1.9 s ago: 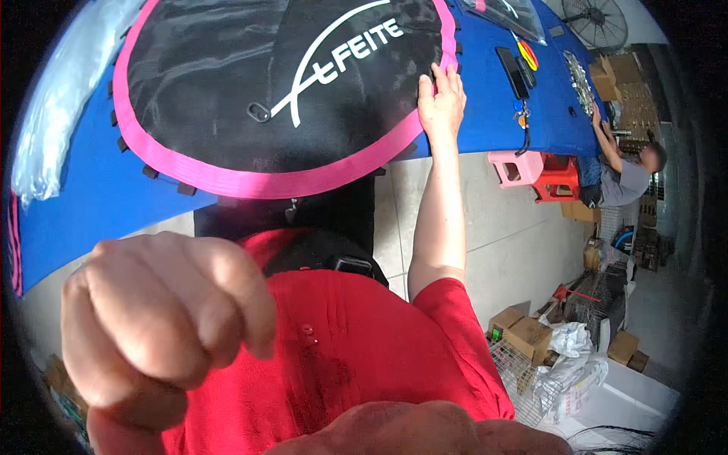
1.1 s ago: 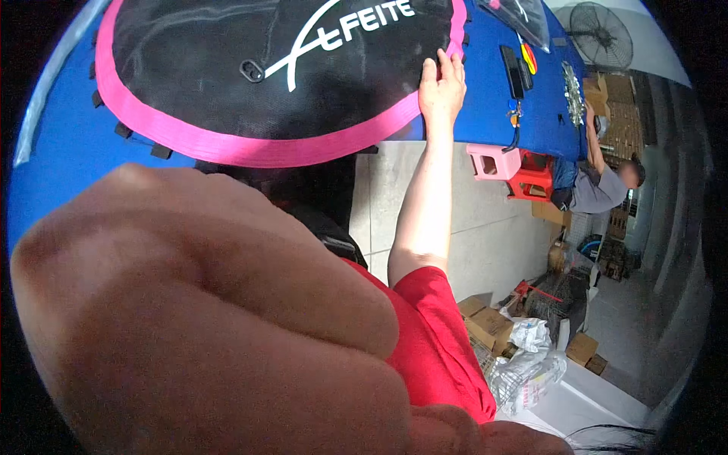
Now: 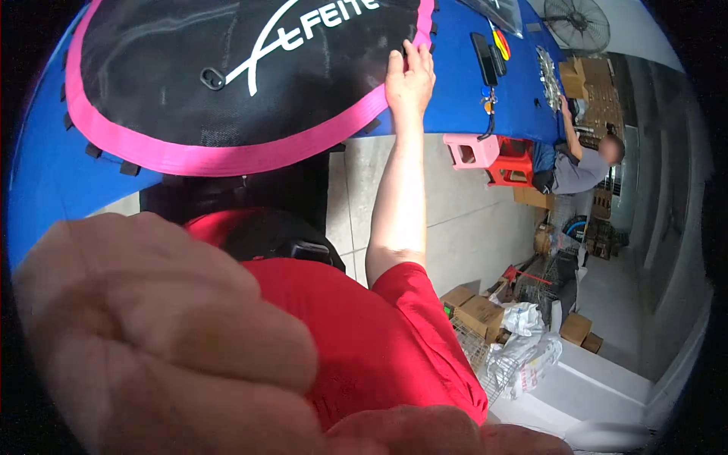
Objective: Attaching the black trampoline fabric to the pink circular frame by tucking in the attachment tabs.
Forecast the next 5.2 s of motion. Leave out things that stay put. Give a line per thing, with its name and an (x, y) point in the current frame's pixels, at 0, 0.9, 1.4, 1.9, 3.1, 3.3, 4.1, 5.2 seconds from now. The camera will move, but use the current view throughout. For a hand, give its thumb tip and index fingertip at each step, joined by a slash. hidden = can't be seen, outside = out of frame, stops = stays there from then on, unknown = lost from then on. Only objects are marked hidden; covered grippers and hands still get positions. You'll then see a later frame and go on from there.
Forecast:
round black trampoline mat with pink rim: (243, 30) (243, 30) (243, 30) (243, 30) (246, 17) (245, 21) (251, 2) (262, 1)
small black oval tool: (213, 78) (213, 78) (213, 78) (213, 78) (213, 78) (213, 78) (213, 78) (247, 52)

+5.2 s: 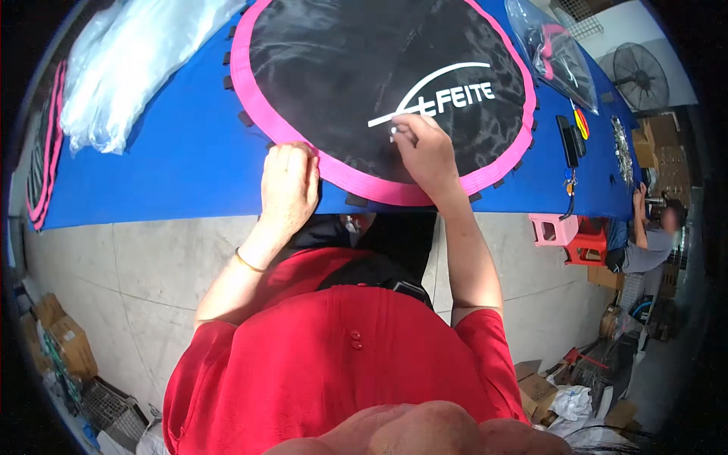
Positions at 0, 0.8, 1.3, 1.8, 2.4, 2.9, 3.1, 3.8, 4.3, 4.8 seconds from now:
small black oval tool: (395, 129) (410, 136) hidden hidden hidden hidden hidden hidden hidden hidden
right hand: (399, 133)/(397, 119) (414, 139)/(410, 129) (406, 158)/(403, 142) (449, 158)/(447, 136) (460, 149)/(459, 129) (448, 123)/(444, 103) (421, 104)/(415, 84) (402, 79)/(393, 60) (335, 69)/(322, 52) (281, 86)/(267, 79)

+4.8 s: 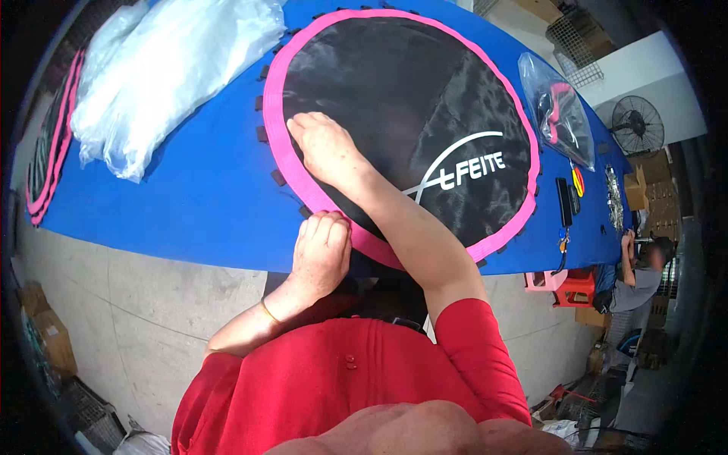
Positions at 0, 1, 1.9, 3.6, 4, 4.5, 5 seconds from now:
right hand: (311, 141)/(298, 130) (457, 228)/(454, 207) (493, 223)/(492, 204) (439, 251)/(431, 233) (425, 253)/(414, 235) (408, 256)/(399, 237) (378, 240)/(370, 220)

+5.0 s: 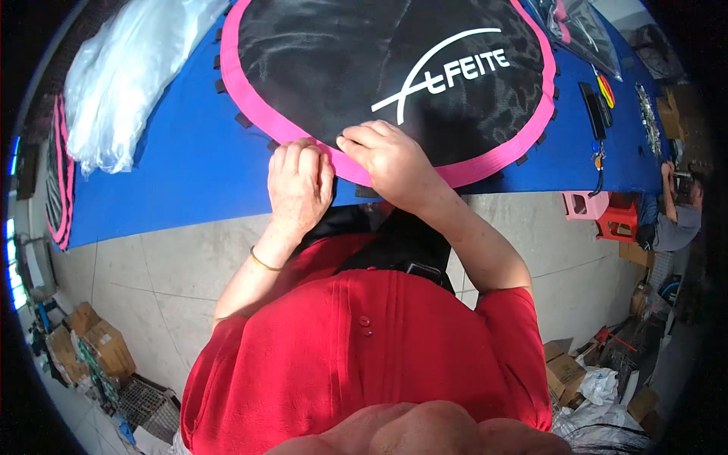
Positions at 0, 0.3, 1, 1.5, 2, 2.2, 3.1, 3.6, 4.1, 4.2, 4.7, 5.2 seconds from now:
right hand: (358, 162)/(346, 142) (427, 171)/(409, 152) (500, 144)/(488, 121) (492, 126)/(480, 104) (476, 99)/(464, 80) (472, 99)/(460, 81) (516, 119)/(510, 101) (509, 129)/(503, 106) (483, 129)/(476, 107) (490, 114)/(485, 97) (497, 143)/(492, 120) (485, 157)/(480, 136)

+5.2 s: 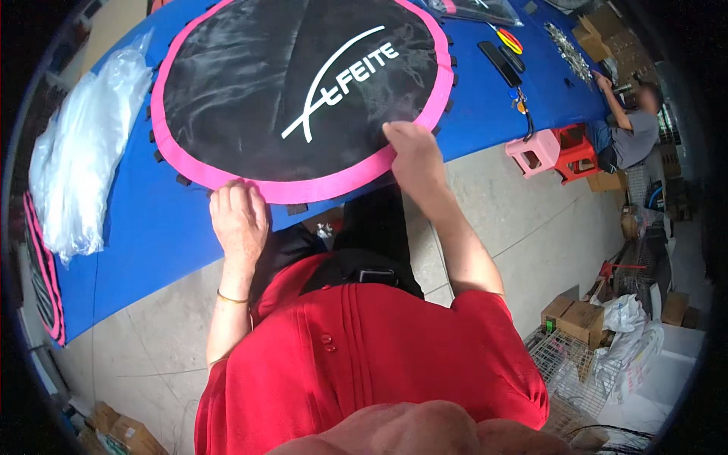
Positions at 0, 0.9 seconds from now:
right hand: (399, 142)/(388, 125) (334, 175)/(315, 164)

